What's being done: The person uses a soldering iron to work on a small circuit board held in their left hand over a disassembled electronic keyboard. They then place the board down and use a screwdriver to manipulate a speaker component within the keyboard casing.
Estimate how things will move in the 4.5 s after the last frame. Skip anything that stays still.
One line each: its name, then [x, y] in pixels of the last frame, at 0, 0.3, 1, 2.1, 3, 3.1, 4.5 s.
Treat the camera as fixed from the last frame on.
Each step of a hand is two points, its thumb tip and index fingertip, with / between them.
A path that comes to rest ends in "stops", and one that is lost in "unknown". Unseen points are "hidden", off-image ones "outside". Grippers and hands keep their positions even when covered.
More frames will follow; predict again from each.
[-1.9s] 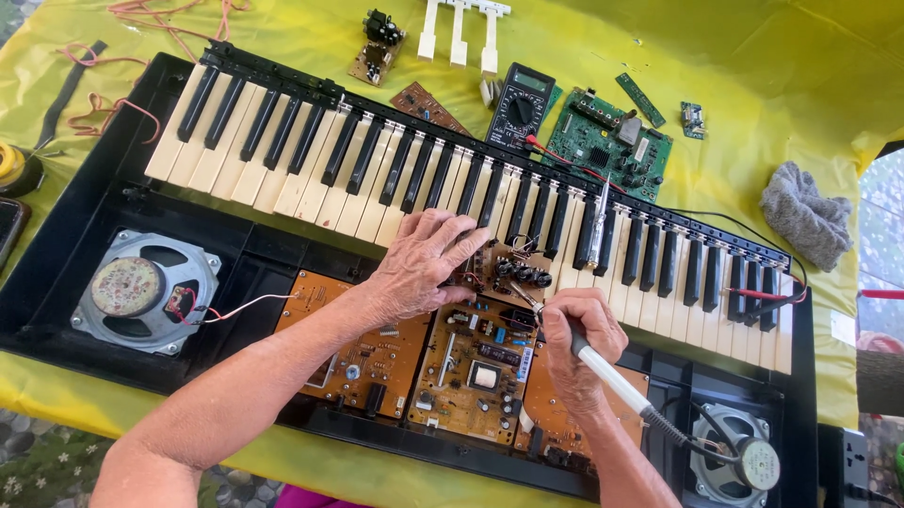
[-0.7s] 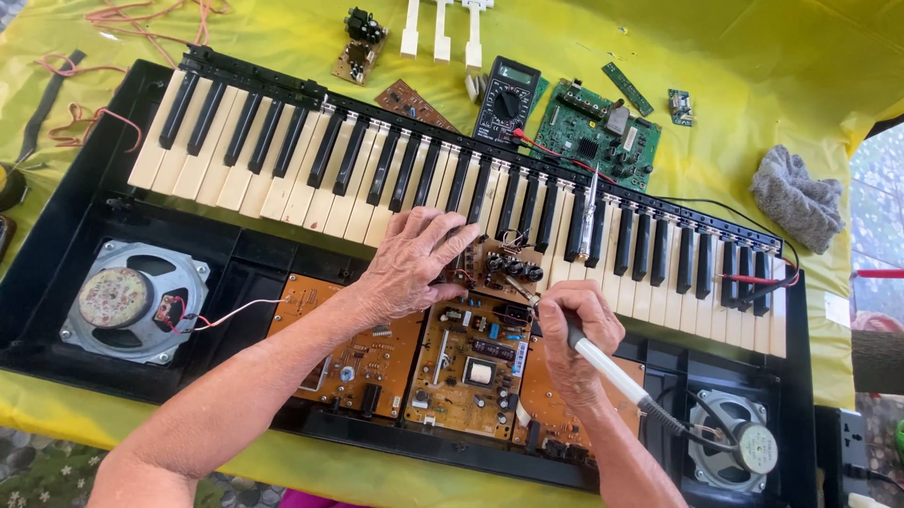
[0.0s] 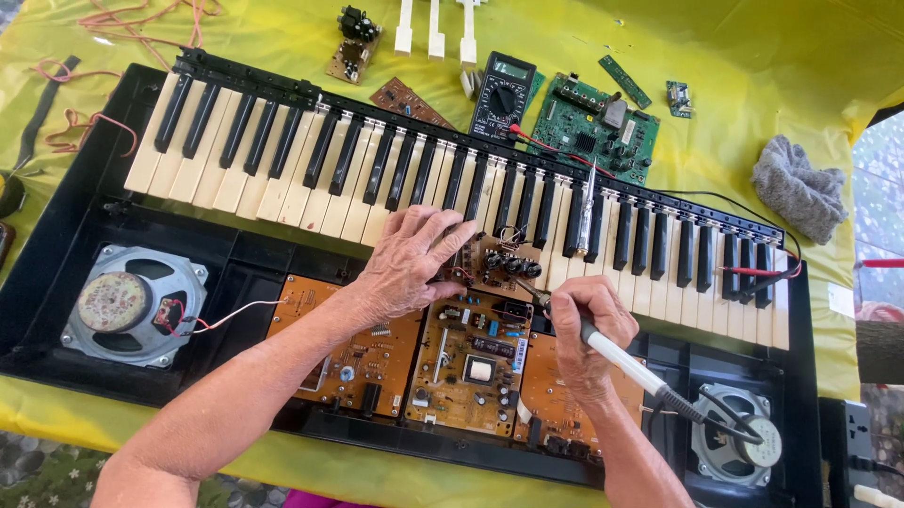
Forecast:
white-handled soldering iron: [605, 347] [605, 346] [610, 348] [628, 348] [623, 341] [626, 340] [631, 339]
right hand: [559, 285]/[556, 309] [561, 285]/[556, 309] [564, 288]/[563, 311] [580, 284]/[570, 306] [578, 280]/[572, 306] [581, 278]/[575, 305] [586, 278]/[577, 303]

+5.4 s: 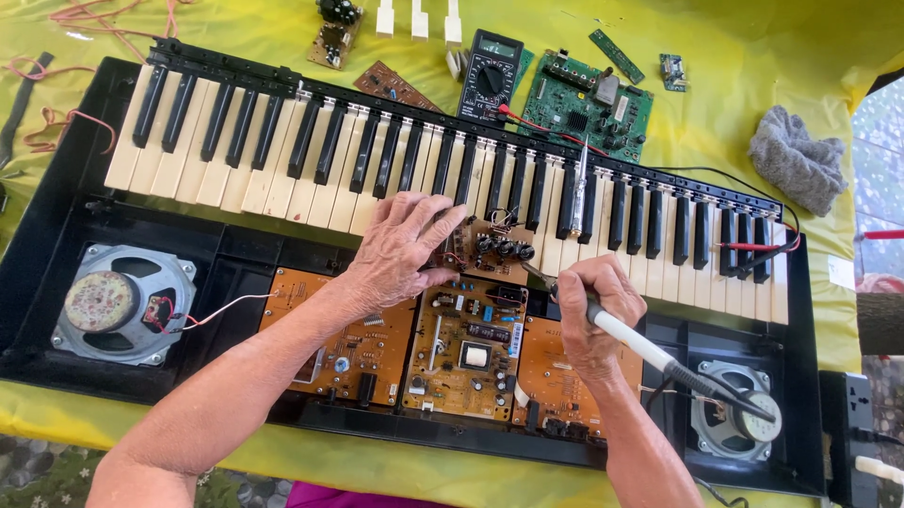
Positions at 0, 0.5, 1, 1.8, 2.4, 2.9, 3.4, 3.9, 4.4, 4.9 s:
white-handled soldering iron: [613, 326] [603, 328] [593, 335] [587, 334] [566, 333] [569, 334] [568, 335] [556, 333] [557, 335] [561, 339]
right hand: [569, 265]/[564, 291] [558, 267]/[556, 292] [550, 274]/[549, 295] [542, 276]/[541, 291] [521, 279]/[525, 289] [525, 283]/[528, 293] [521, 282]/[525, 293] [509, 282]/[511, 292] [509, 284]/[513, 296] [510, 289]/[514, 297]

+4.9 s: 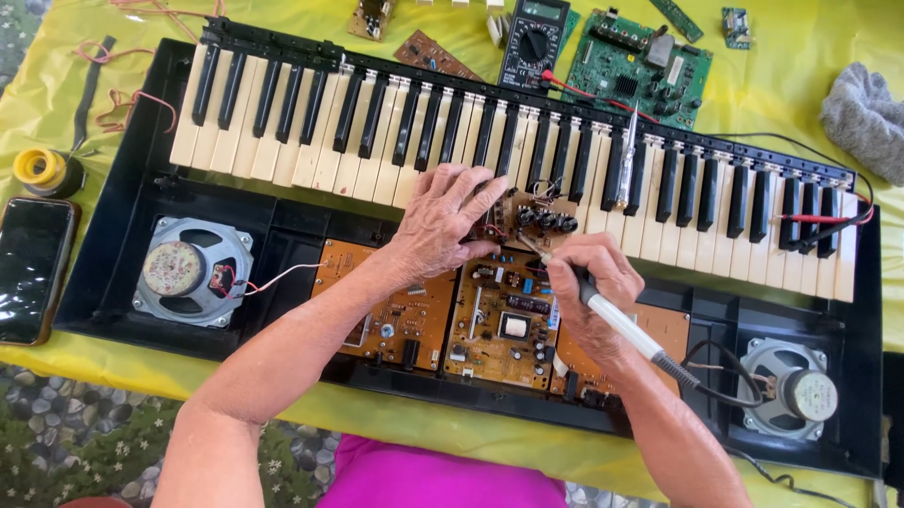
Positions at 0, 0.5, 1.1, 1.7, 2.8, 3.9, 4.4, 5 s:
white-handled soldering iron: [605, 309] [596, 313] [613, 314] [627, 305] [626, 304] [639, 302] [645, 301] [652, 300]
right hand: [554, 258]/[557, 267] [546, 263]/[552, 273] [560, 257]/[565, 270] [580, 248]/[582, 267] [573, 247]/[571, 259] [586, 239]/[588, 259] [590, 237]/[590, 258] [598, 234]/[595, 257]

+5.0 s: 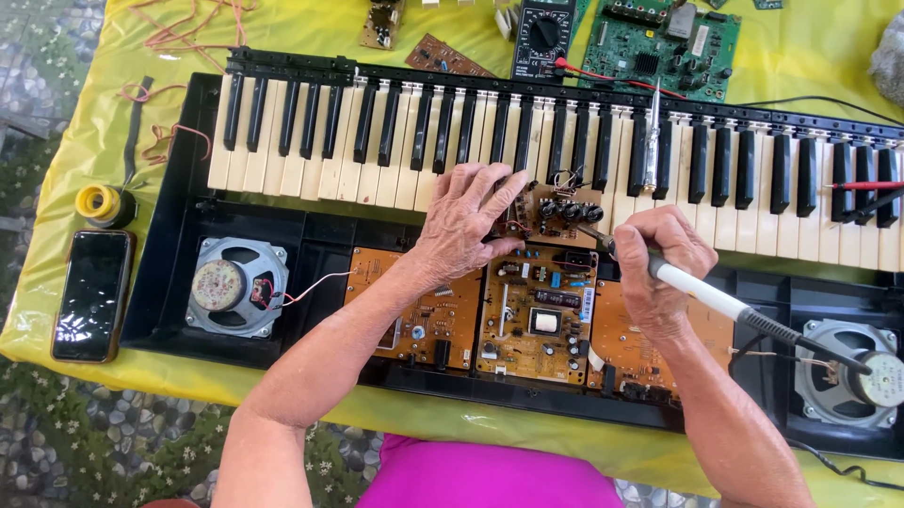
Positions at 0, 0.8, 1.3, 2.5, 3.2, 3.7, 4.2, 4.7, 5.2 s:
white-handled soldering iron: [688, 284] [697, 278] [704, 271] [708, 275] [706, 274] [699, 273] [700, 281] [694, 285] [678, 291]
right hand: [623, 219]/[623, 244] [636, 215]/[632, 239] [647, 213]/[640, 237] [657, 218]/[648, 247] [654, 216]/[646, 246] [650, 218]/[644, 248] [648, 222]/[641, 252] [637, 224]/[636, 248] [620, 228]/[623, 251]

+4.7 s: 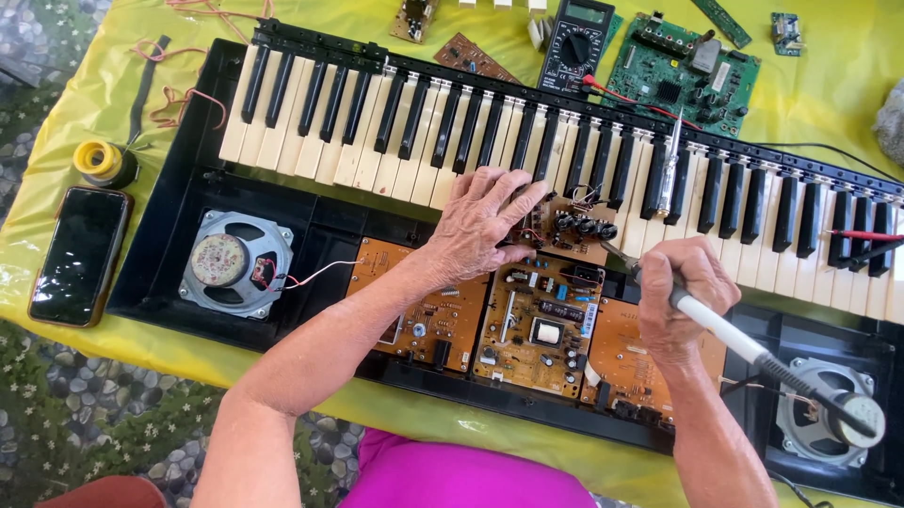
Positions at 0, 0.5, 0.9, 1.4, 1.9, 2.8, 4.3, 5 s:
white-handled soldering iron: [702, 315] [687, 319] [687, 319] [693, 312] [691, 297] [673, 295] [678, 292] [688, 292]
right hand: [654, 249]/[648, 272] [638, 250]/[636, 273] [635, 249]/[634, 269] [641, 244]/[636, 266] [632, 230]/[631, 257] [617, 225]/[616, 252] [621, 228]/[616, 251] [631, 228]/[623, 252]

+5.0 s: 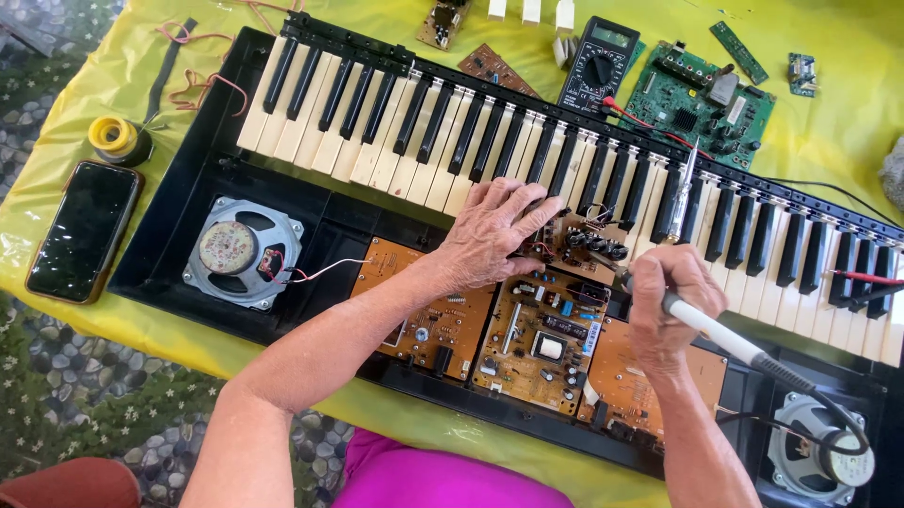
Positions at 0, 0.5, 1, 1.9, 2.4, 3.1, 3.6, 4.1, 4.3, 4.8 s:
white-handled soldering iron: [696, 319] [693, 317] [687, 317] [673, 330] [588, 361] [699, 315] [694, 307] [688, 339] [658, 340] [596, 360]
small brown circuit board with black jacks: [581, 243] [582, 243] [581, 243] [582, 242] [581, 243] [581, 244] [580, 246] [590, 252] [595, 254] [599, 252]
left hand: [539, 266]/[560, 200] [540, 266]/[561, 200] [540, 266]/[561, 199] [540, 268]/[562, 200] [540, 267]/[562, 199] [540, 267]/[561, 202] [541, 268]/[562, 202] [584, 267]/[593, 198] [585, 255]/[584, 234] [589, 240]/[577, 242]
right hand: [644, 251]/[634, 274] [642, 250]/[631, 271] [634, 250]/[624, 271] [624, 260]/[621, 281] [558, 291]/[568, 299] [646, 256]/[636, 265] [620, 253]/[628, 262] [662, 302]/[632, 279] [604, 304]/[620, 285] [576, 318]/[578, 309]

